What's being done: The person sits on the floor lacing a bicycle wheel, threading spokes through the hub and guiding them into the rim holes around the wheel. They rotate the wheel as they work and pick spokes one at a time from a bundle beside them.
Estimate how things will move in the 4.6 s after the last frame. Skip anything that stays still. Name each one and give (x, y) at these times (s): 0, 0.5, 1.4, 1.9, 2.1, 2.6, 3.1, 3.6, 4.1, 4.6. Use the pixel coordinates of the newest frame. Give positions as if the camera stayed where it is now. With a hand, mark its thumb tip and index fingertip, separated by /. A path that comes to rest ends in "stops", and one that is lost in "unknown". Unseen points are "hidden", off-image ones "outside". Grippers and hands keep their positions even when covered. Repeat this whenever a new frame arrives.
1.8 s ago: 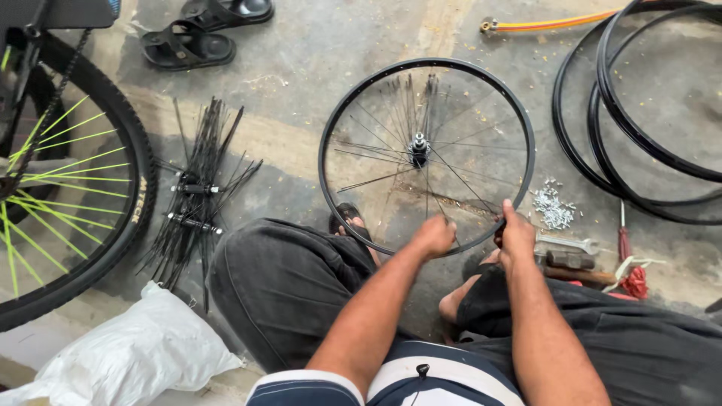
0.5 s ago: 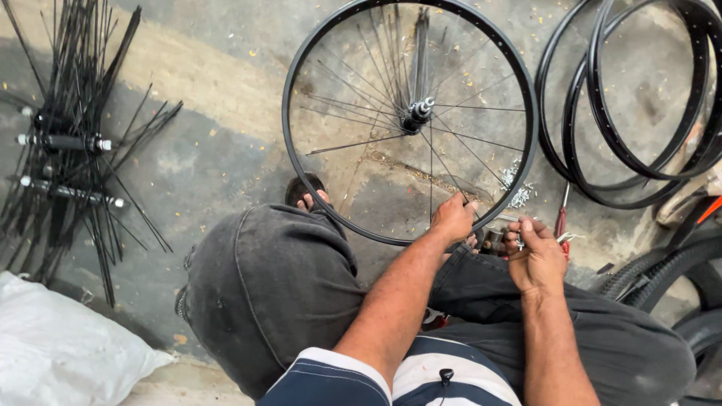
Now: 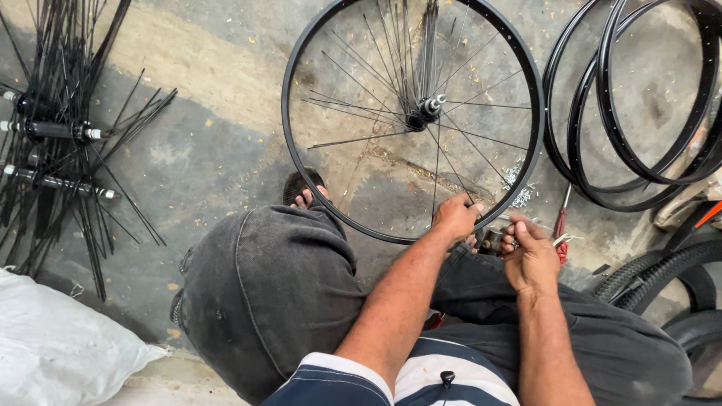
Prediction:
handful of silver spoke nipples: (514, 242) (497, 245) (487, 246) (487, 245) (482, 247) (480, 243) (478, 243) stops
left hand: (481, 206)/(474, 208) (478, 198)/(469, 207) (474, 198)/(471, 206) (474, 198)/(470, 207) (472, 198)/(467, 207) (469, 200)/(464, 208) (468, 201)/(463, 210) (467, 200)/(461, 209) (467, 199)/(463, 208) (472, 206)/(466, 214)
right hand: (521, 223)/(516, 220) (502, 229)/(501, 225) (488, 227)/(491, 226) (488, 231)/(487, 222) (485, 226)/(485, 224) (484, 226)/(485, 223) (483, 227)/(482, 223) (483, 220)/(473, 228) stops

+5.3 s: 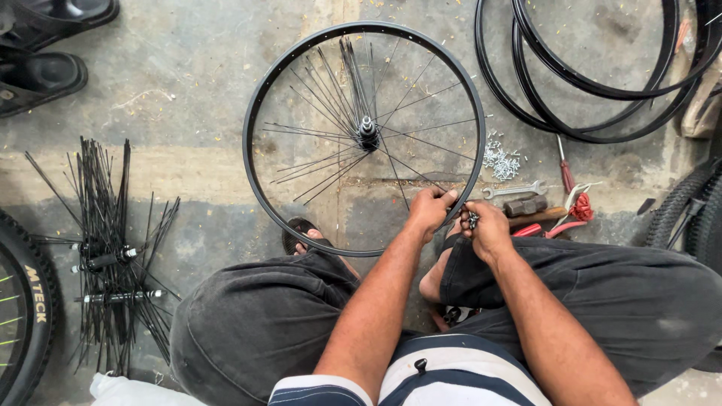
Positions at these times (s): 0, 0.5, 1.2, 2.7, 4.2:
black bicycle wheel with hub and spokes: (364, 138) (366, 139) (372, 133) (374, 123) (366, 131)
handful of silver spoke nipples: (472, 220) (473, 219) (491, 200) (503, 209) hidden
left hand: (454, 193)/(452, 199) (450, 188)/(450, 196) (457, 201)/(453, 206) (469, 171)/(463, 173) (455, 175)/(451, 180)
right hand: (472, 201)/(466, 210) (472, 203)/(466, 203) (492, 180)/(486, 176) (496, 193)/(495, 189) (470, 186)/(462, 199)

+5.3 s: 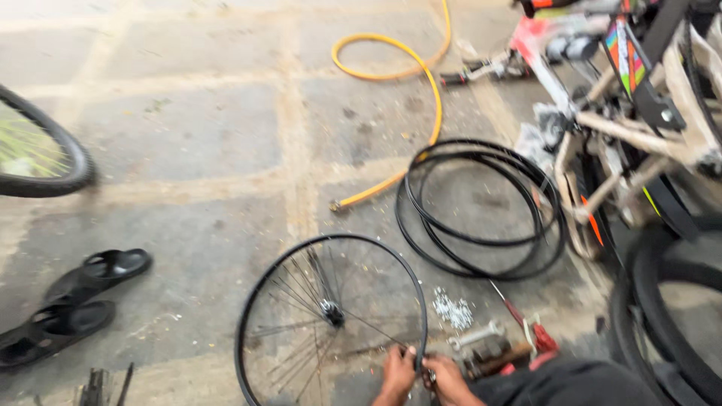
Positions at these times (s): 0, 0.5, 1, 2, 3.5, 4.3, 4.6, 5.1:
left hand: (414, 343)/(409, 350) (418, 340)/(416, 348) (412, 332)/(403, 333) (356, 325)/(350, 332) (289, 349)/(286, 366) (381, 318)/(379, 320) (391, 317)/(385, 320) (410, 330)/(400, 339)
right hand: (419, 352)/(416, 356) (408, 345)/(406, 345) (386, 303)/(391, 317) (423, 337)/(428, 351) (401, 350)/(415, 360) (378, 306)/(389, 313) (394, 296)/(397, 302) (443, 307)/(441, 306)

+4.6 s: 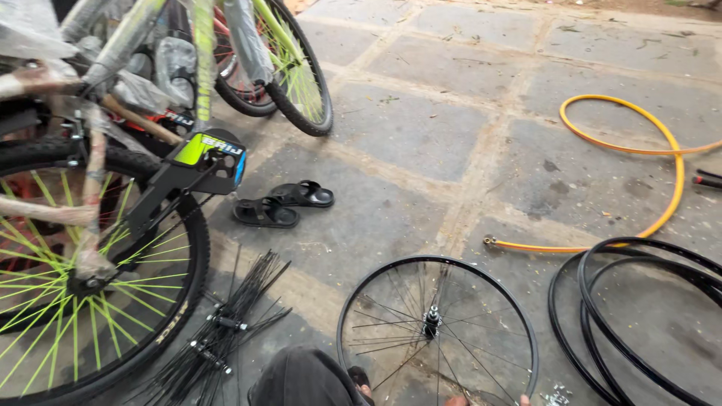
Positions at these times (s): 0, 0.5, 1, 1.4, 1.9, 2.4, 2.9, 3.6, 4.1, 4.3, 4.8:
left hand: (494, 389)/(486, 387) outside outside outside outside outside outside outside outside outside outside
right hand: (511, 372)/(509, 381) outside outside outside outside outside outside outside outside outside outside

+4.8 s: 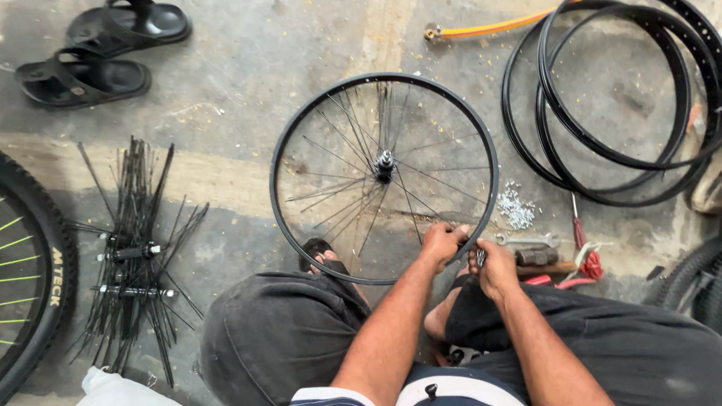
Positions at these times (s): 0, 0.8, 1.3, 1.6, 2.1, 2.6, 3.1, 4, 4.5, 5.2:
handful of silver spoke nipples: (479, 257) (476, 259) (478, 249) (478, 248) (477, 247) hidden hidden (518, 257) hidden hidden
left hand: (466, 228)/(460, 236) (471, 233)/(469, 234) (470, 227)/(460, 234) (471, 224)/(456, 232) (387, 135)/(382, 134) (296, 124)/(294, 117) (423, 217)/(381, 202) (472, 223)/(464, 233) stops
right hand: (482, 240)/(475, 245) (475, 243)/(472, 241) (490, 227)/(475, 236) (490, 224)/(474, 235) (478, 220)/(472, 234) (472, 218)/(470, 235) (467, 219)/(468, 234) (528, 240)/(519, 236) (512, 240)/(506, 245) (500, 248)/(499, 247)

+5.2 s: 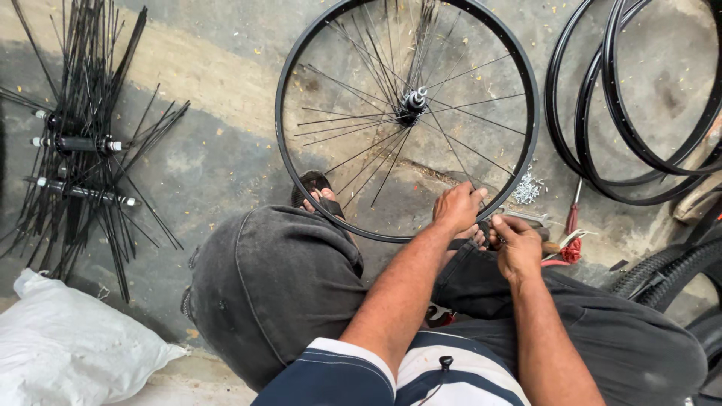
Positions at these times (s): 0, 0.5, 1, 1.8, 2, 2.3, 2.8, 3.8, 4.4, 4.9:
right hand: (498, 219)/(497, 217) (488, 216)/(488, 213) (487, 213)/(487, 210) (487, 214)/(487, 213) (486, 214)/(486, 215) (487, 217)/(488, 215) (488, 212)/(490, 215) (510, 188)/(489, 198) (495, 189)/(485, 197) (494, 189)/(485, 198)

